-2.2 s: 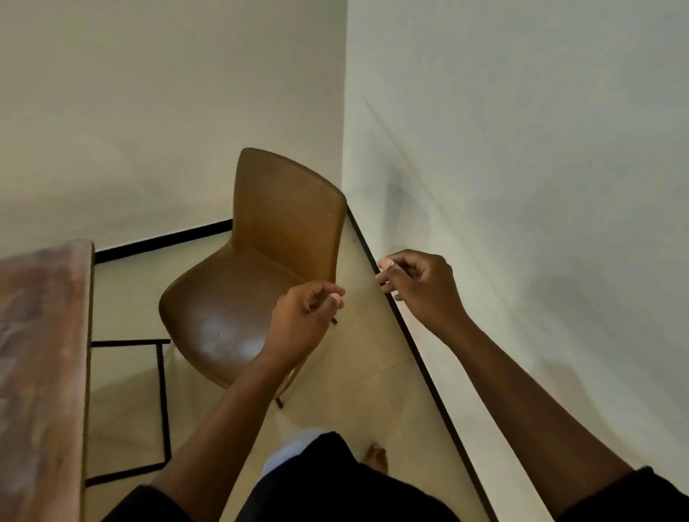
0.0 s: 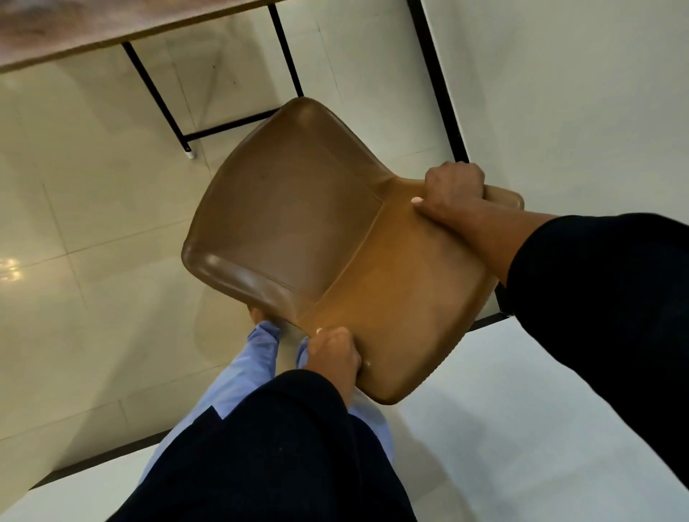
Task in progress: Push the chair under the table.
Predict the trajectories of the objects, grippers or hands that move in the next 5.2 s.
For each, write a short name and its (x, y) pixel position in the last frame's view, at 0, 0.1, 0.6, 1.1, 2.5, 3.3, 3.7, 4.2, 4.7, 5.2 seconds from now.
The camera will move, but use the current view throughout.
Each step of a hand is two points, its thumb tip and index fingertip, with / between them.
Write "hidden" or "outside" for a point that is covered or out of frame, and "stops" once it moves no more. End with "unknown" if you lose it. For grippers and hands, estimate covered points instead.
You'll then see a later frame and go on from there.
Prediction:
brown chair: (344, 253) (346, 253) (332, 247) (281, 210) (242, 188) (244, 193) (229, 186) (227, 181) stops
left hand: (344, 344)/(340, 340) (342, 345)/(337, 343) (310, 336)/(305, 333) (206, 294)/(203, 286) (127, 239)/(118, 236) (125, 248)/(125, 245) (156, 226)/(162, 220) (126, 290)/(147, 242) (118, 285)/(147, 242) (120, 286)/(151, 244)
right hand: (414, 199)/(446, 193) (413, 201)/(444, 192) (402, 190)/(428, 182) (362, 173)/(372, 172) (301, 170)/(307, 179) (301, 186)/(309, 194) (207, 218)/(238, 207) (276, 253)/(251, 231) (278, 253)/(247, 238) (282, 248)/(248, 236)

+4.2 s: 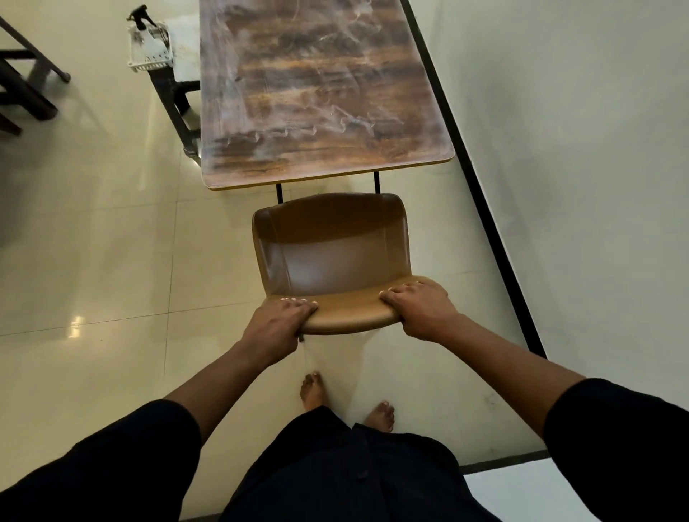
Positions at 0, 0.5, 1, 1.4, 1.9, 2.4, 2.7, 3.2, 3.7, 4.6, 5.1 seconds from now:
brown chair: (337, 269) (337, 268) (338, 270) (338, 268) (319, 274) (319, 274) (319, 274) (319, 274) hidden hidden hidden
left hand: (296, 325)/(316, 295) (294, 320)/(317, 295) (294, 321)/(319, 297) (317, 344)/(324, 303) (386, 265)/(390, 257) (533, 188)/(532, 185) (577, 150)/(577, 147) (538, 55)/(542, 54) outside outside outside
right hand: (401, 317)/(383, 300) (404, 316)/(380, 303) (405, 314)/(379, 302) (399, 321)/(386, 312) (414, 262)/(411, 251) (579, 178)/(568, 175) (625, 127)/(615, 126) (592, 29)/(585, 29) outside outside outside

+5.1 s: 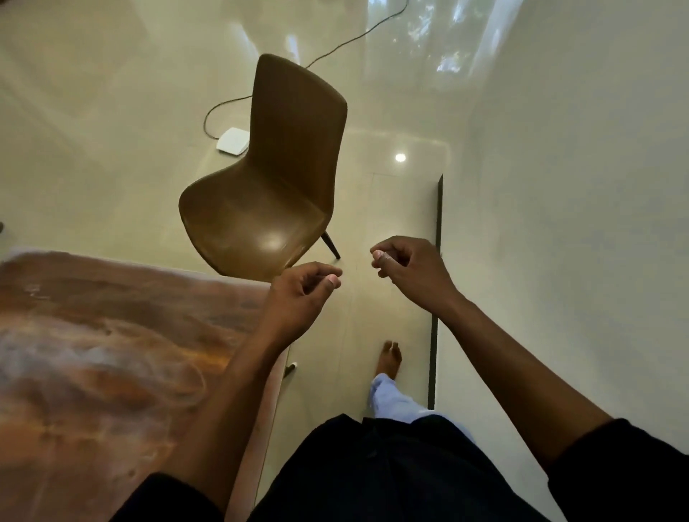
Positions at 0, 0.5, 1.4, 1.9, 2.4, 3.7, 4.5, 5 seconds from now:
brown chair: (271, 181) (271, 181) (274, 159) (277, 177) (283, 183) (260, 178) (242, 197) (233, 194)
left hand: (332, 278)/(342, 273) (346, 153)/(353, 150) (315, 110)/(318, 121) (311, 133)/(316, 147) (323, 165)/(326, 179) (307, 150)/(310, 151) (286, 167)/(289, 169) (278, 176)/(286, 173)
right hand: (377, 255)/(372, 257) (373, 118)/(370, 123) (303, 88)/(300, 94) (278, 104)/(271, 105) (259, 106)/(258, 104) (209, 114)/(207, 117) (181, 149)/(175, 150) (176, 147)/(173, 149)

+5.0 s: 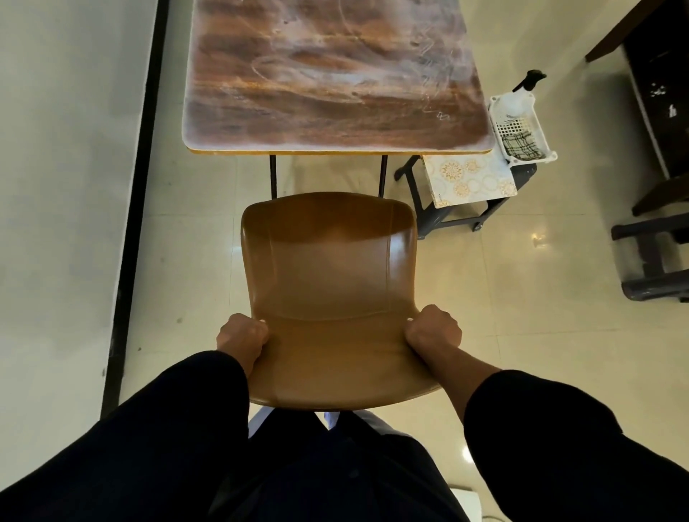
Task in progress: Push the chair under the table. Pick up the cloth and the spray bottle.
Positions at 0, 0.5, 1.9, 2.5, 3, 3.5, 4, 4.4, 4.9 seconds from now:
brown chair: (332, 301) (333, 302) (335, 283) (333, 272) (333, 269) (317, 265) stops
left hand: (262, 321)/(253, 332) (268, 325)/(261, 329) (281, 389)/(306, 363) (278, 368)/(305, 345) (284, 371)/(310, 343) (349, 391)/(344, 350) (506, 360)/(506, 348) (652, 325)/(650, 318) outside
right hand: (414, 322)/(422, 325) (410, 331)/(420, 333) (396, 405)/(375, 374) (381, 377)/(365, 359) (384, 376)/(369, 364) (384, 390)/(380, 361) (553, 360)/(542, 344) outside outside

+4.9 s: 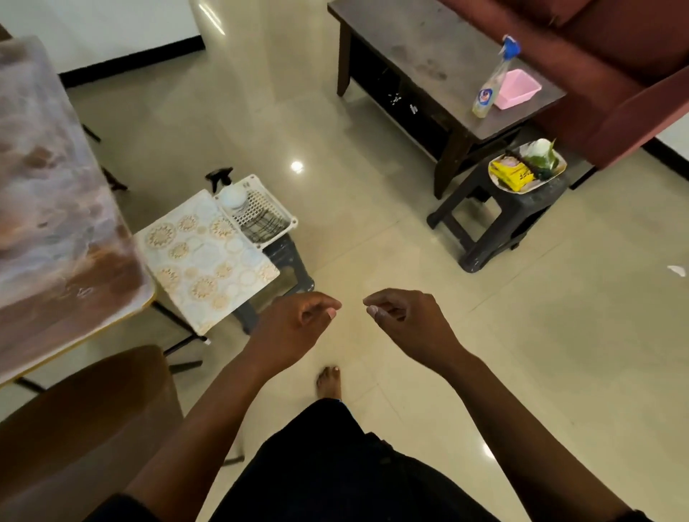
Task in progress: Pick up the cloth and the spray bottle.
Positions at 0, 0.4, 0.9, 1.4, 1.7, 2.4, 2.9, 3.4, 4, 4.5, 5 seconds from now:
checked cloth: (263, 225) (263, 225) (263, 225) (263, 225) (263, 225) (263, 225) (263, 225) (263, 225) (268, 224) (262, 215) (252, 209)
left hand: (332, 310)/(340, 306) (358, 194)/(366, 193) (352, 98)/(359, 90) (280, 49)/(284, 41) (232, 27)/(234, 23) (154, 25)/(150, 26) (152, 78)/(150, 82) (237, 171)/(238, 178) (258, 203)/(268, 216) (258, 205)/(266, 213) (250, 192)/(250, 198)
right hand: (372, 309)/(366, 307) (394, 195)/(388, 194) (383, 90)/(375, 93) (303, 29)/(298, 33) (249, 6)/(245, 12) (147, 12)/(147, 20) (127, 70)/(130, 79) (204, 175)/(212, 181) (244, 220)/(252, 223) (256, 206)/(257, 210) (251, 196)/(255, 204)

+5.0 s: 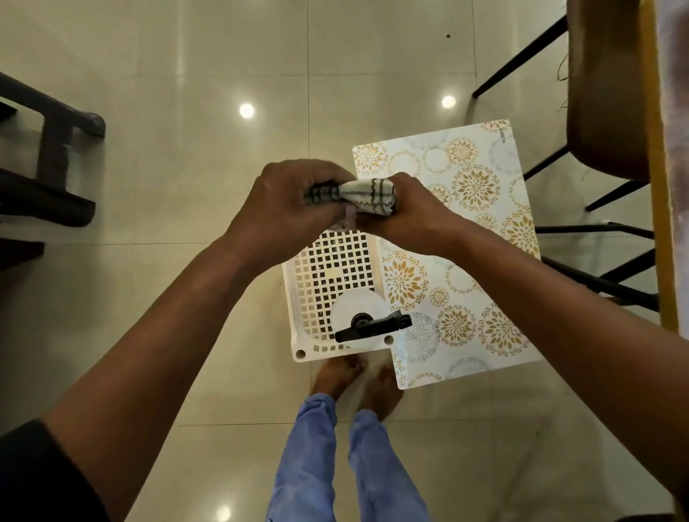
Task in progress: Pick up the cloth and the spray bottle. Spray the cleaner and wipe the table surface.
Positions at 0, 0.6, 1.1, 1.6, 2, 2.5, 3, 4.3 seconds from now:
checked cloth: (357, 196) (395, 226) (403, 242) (439, 249) (556, 384) outside outside outside
white spray bottle with black nozzle: (362, 317) (362, 317) (369, 329) (392, 349) outside outside outside outside
left hand: (345, 208)/(355, 187) (349, 340)/(356, 280) (399, 340)/(401, 305) (437, 344)/(435, 336) outside unknown
right hand: (346, 222)/(347, 209) (388, 239)/(391, 222) (392, 252)/(408, 241) (440, 265)/(449, 246) (654, 464)/(641, 395) outside outside outside

